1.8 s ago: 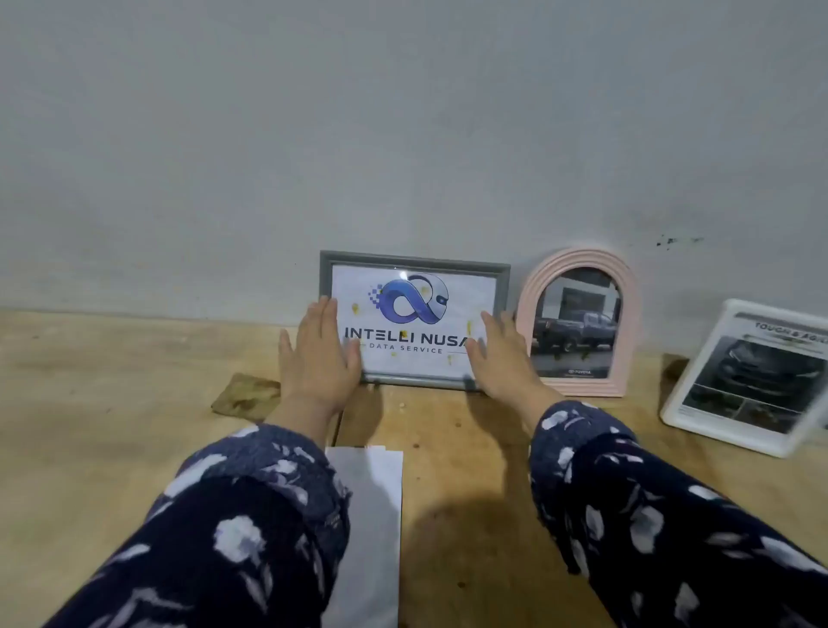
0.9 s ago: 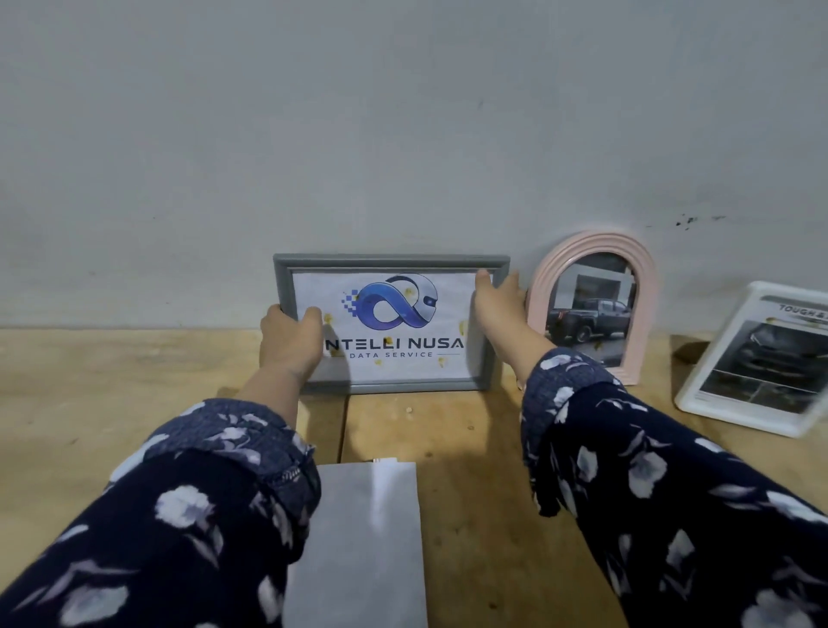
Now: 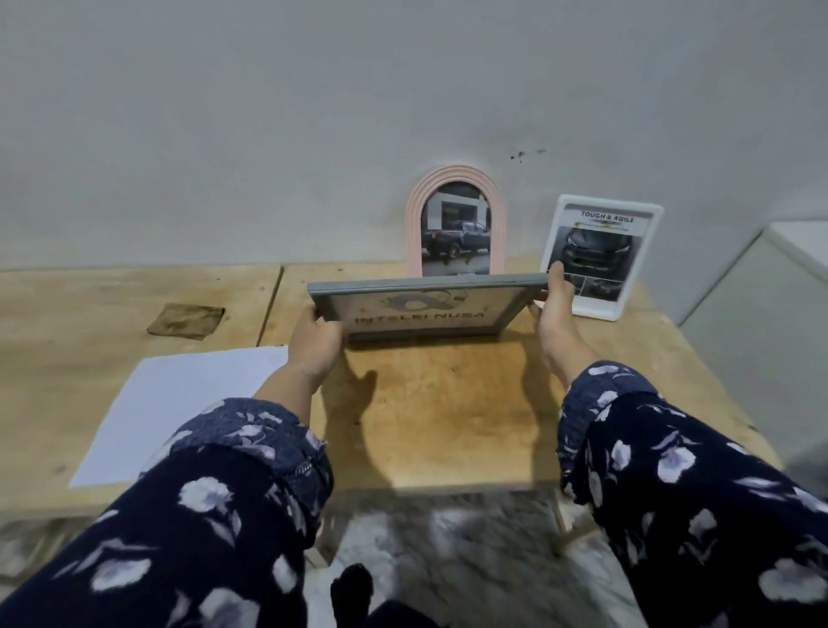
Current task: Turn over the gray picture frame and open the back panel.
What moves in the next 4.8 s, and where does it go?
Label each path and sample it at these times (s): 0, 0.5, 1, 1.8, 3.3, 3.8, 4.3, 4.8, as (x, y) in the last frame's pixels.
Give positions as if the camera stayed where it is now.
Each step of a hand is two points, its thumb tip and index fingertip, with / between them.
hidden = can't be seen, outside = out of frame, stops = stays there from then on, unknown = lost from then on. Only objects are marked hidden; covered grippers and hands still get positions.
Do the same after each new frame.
gray picture frame: (427, 308) (437, 383) (434, 397) (424, 394) (423, 400) (425, 399) (430, 390) (433, 391)
brown speckled back panel: hidden (438, 379) (436, 395) (428, 390) (428, 397) (430, 395) (433, 386) (436, 387)
left hand: (338, 336)/(333, 312) (316, 410)/(331, 389) (360, 426)/(329, 418) (516, 412)/(496, 378) (481, 440)/(461, 417) (453, 448)/(432, 409) (434, 430)/(411, 400) (422, 440)/(418, 402)
right hand: (559, 265)/(543, 276) (563, 372)/(556, 377) (558, 435)/(548, 407) (540, 432)/(542, 416) (521, 421)/(512, 383) (515, 427)/(491, 389) (505, 425)/(491, 385) (485, 422)/(447, 393)

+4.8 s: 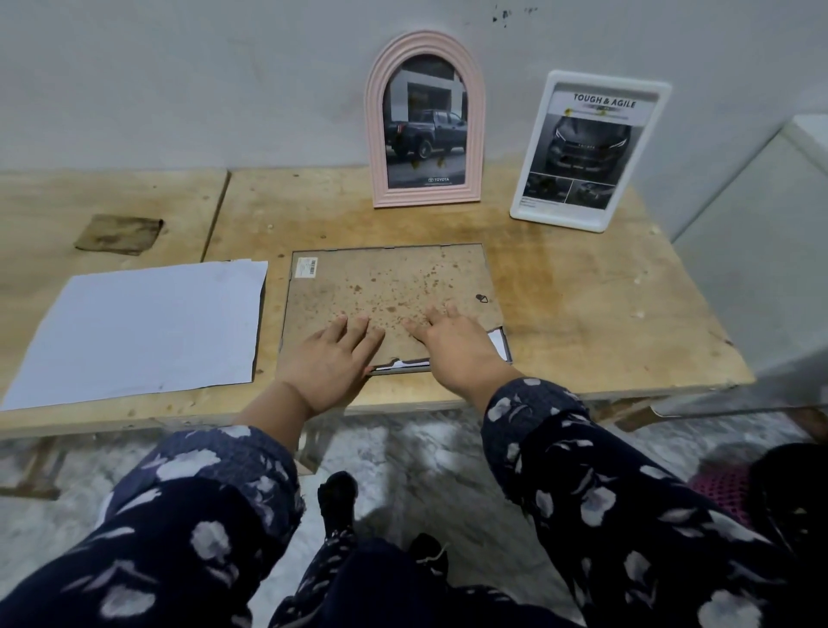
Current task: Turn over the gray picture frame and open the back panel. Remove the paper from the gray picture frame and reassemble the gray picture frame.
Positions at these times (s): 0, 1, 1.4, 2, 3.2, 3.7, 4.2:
brown speckled back panel: (393, 306) (384, 291) (387, 291) (388, 287) (631, 297) (624, 308) (611, 301)
left hand: (376, 360)/(375, 322) (354, 342)/(379, 304) (357, 415)/(373, 362) (388, 393)/(371, 345) (562, 298)/(540, 291) (575, 342)/(544, 327) (430, 316)/(407, 291)
right hand: (444, 342)/(406, 312) (438, 321)/(400, 295) (444, 324)/(402, 293) (450, 323)/(410, 276) (711, 333)/(665, 293) (683, 359)/(644, 318) (541, 311)/(513, 288)

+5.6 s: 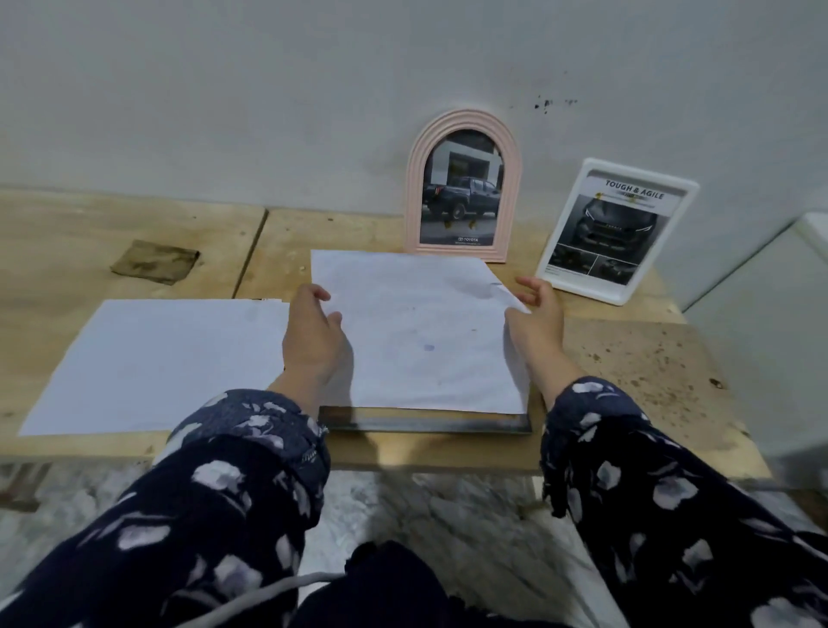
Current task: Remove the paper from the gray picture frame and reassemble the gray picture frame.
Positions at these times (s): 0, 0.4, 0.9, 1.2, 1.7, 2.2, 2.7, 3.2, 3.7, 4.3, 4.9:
paper with blue logo on white: (417, 331) (290, 303) (46, 331) outside (9, 338) (14, 318) stops
paper with dark logo print and white back: (168, 363) (168, 363) (168, 363) (168, 363) (168, 363) (168, 363) (228, 364) (228, 335) (344, 332) (421, 362) (415, 363)
left hand: (336, 309)/(327, 297) (153, 314)/(145, 292) outside outside outside (82, 332)/(59, 312) (145, 350)/(108, 338) (89, 314)/(105, 294) (241, 298)/(247, 276) (358, 351)/(345, 327) (365, 369)/(354, 335)
right hand: (512, 314)/(517, 278) (389, 295)/(403, 255) (156, 275)/(123, 275) (76, 299)/(68, 273) (50, 305)/(68, 290) (167, 309)/(195, 277) (220, 351)/(268, 303) (255, 297)/(263, 268) (406, 299)/(406, 272) (476, 347)/(485, 316) (468, 372)/(479, 353)

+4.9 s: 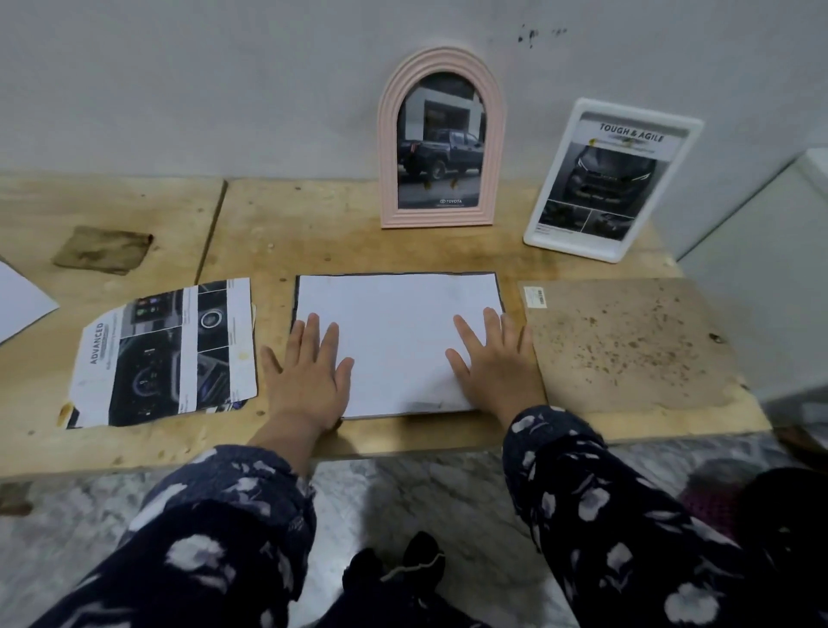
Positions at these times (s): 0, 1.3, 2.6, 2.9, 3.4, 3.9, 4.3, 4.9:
brown speckled back panel: (630, 343) (564, 340) (407, 313) (404, 326) (399, 331) (395, 332) stops
paper with dark logo print and white back: (399, 343) (417, 387) (417, 387) (417, 387) hidden hidden hidden hidden
left hand: (344, 354)/(330, 319) (586, 360)/(539, 325) (339, 318)/(313, 318) (329, 333)/(308, 330) (335, 340)/(303, 323) (353, 351)/(309, 326) stops
right hand: (454, 350)/(466, 328) (721, 348)/(732, 340) (505, 316)/(522, 294) (489, 328)/(505, 309) (511, 343)/(500, 311) (499, 350)/(496, 308) (489, 368)/(496, 312) (471, 392)/(494, 318)

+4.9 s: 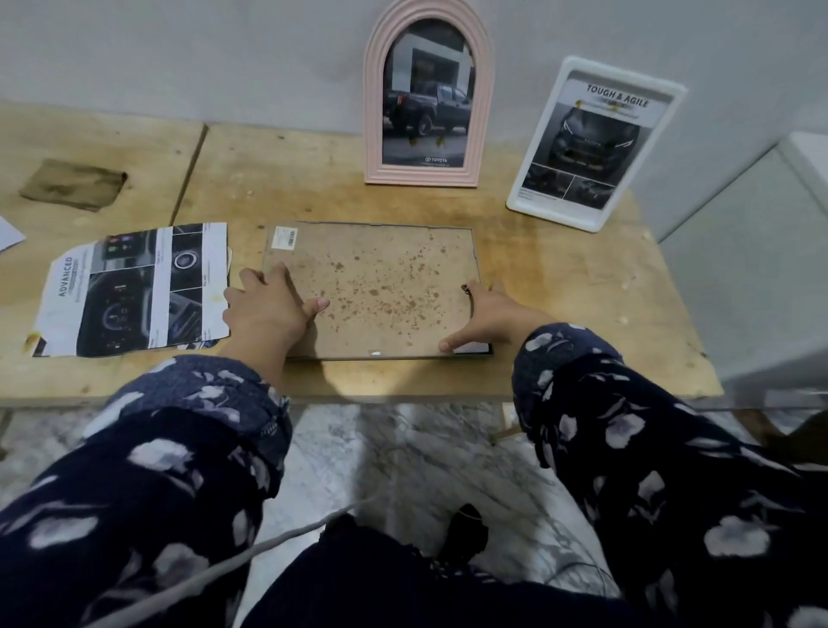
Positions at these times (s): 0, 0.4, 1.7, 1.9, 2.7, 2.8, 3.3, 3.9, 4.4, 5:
gray picture frame: (373, 290) (374, 290) (375, 287) (374, 289) (376, 291) (377, 290) (376, 291) (378, 194) (375, 223) (377, 257)
paper with dark logo print and white back: hidden hidden hidden hidden hidden hidden hidden (368, 202) (373, 218) (376, 246)
left hand: (322, 295)/(281, 273) (325, 296)/(283, 273) (307, 325)/(277, 289) (309, 328)/(276, 294) (281, 357)/(274, 333) (286, 358)/(274, 336) (286, 331)/(254, 325) (217, 155)/(219, 147) (267, 141)/(255, 165) (284, 191)/(257, 209)
right hand: (439, 344)/(468, 278) (440, 350)/(469, 278) (346, 347)/(352, 292) (345, 346)/(351, 292) (396, 332)/(396, 301) (396, 332)/(394, 302) (472, 327)/(482, 315) (548, 182)/(513, 188) (514, 156)/(491, 188) (456, 196)/(471, 203)

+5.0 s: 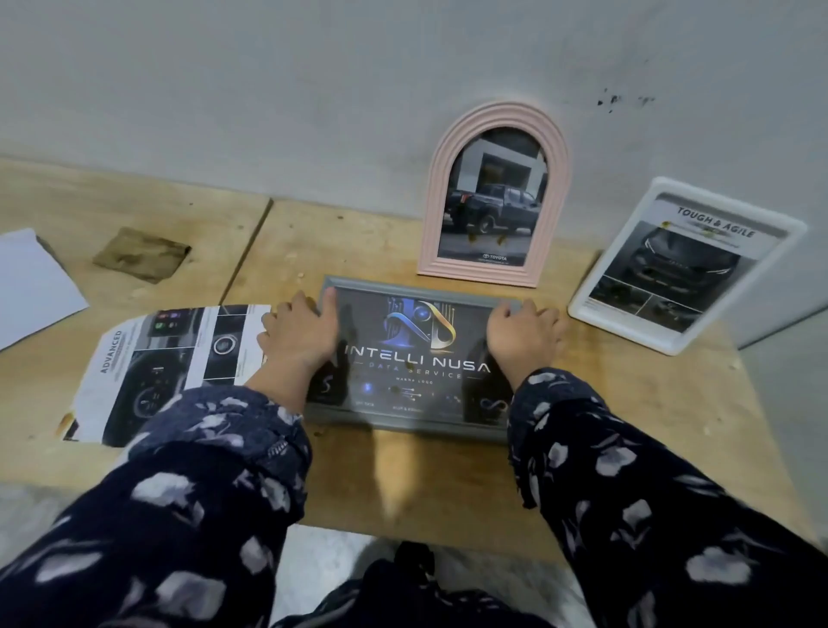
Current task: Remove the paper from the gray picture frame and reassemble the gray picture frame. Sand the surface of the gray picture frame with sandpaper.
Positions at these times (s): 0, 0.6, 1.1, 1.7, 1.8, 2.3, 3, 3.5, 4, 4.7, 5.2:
gray picture frame: (417, 359) (412, 327) (412, 327) (412, 327) (412, 327) (412, 327) (415, 357) stops
paper with dark logo print and white back: (417, 359) (401, 352) stops
brown piece of sandpaper: (142, 254) (142, 254) (133, 256) (216, 247) (267, 259) (321, 265) (311, 389) (345, 313) (332, 388) (351, 353) (383, 338)
left hand: (329, 289)/(302, 297) (112, 289)/(121, 316) (117, 311)/(115, 282) (134, 304)/(114, 289) (168, 312)/(150, 291) (316, 417)/(275, 349) (319, 412)/(282, 342) (322, 411)/(300, 350) stops
right hand: (510, 306)/(525, 310) (236, 283)/(238, 263) (160, 247)/(160, 220) (231, 243)/(222, 240) (275, 254)/(275, 248) (341, 269)/(318, 252) (332, 395)/(303, 381) (363, 329)/(348, 311) (334, 399)/(337, 406) (359, 364)/(340, 338) (404, 347)/(371, 335)

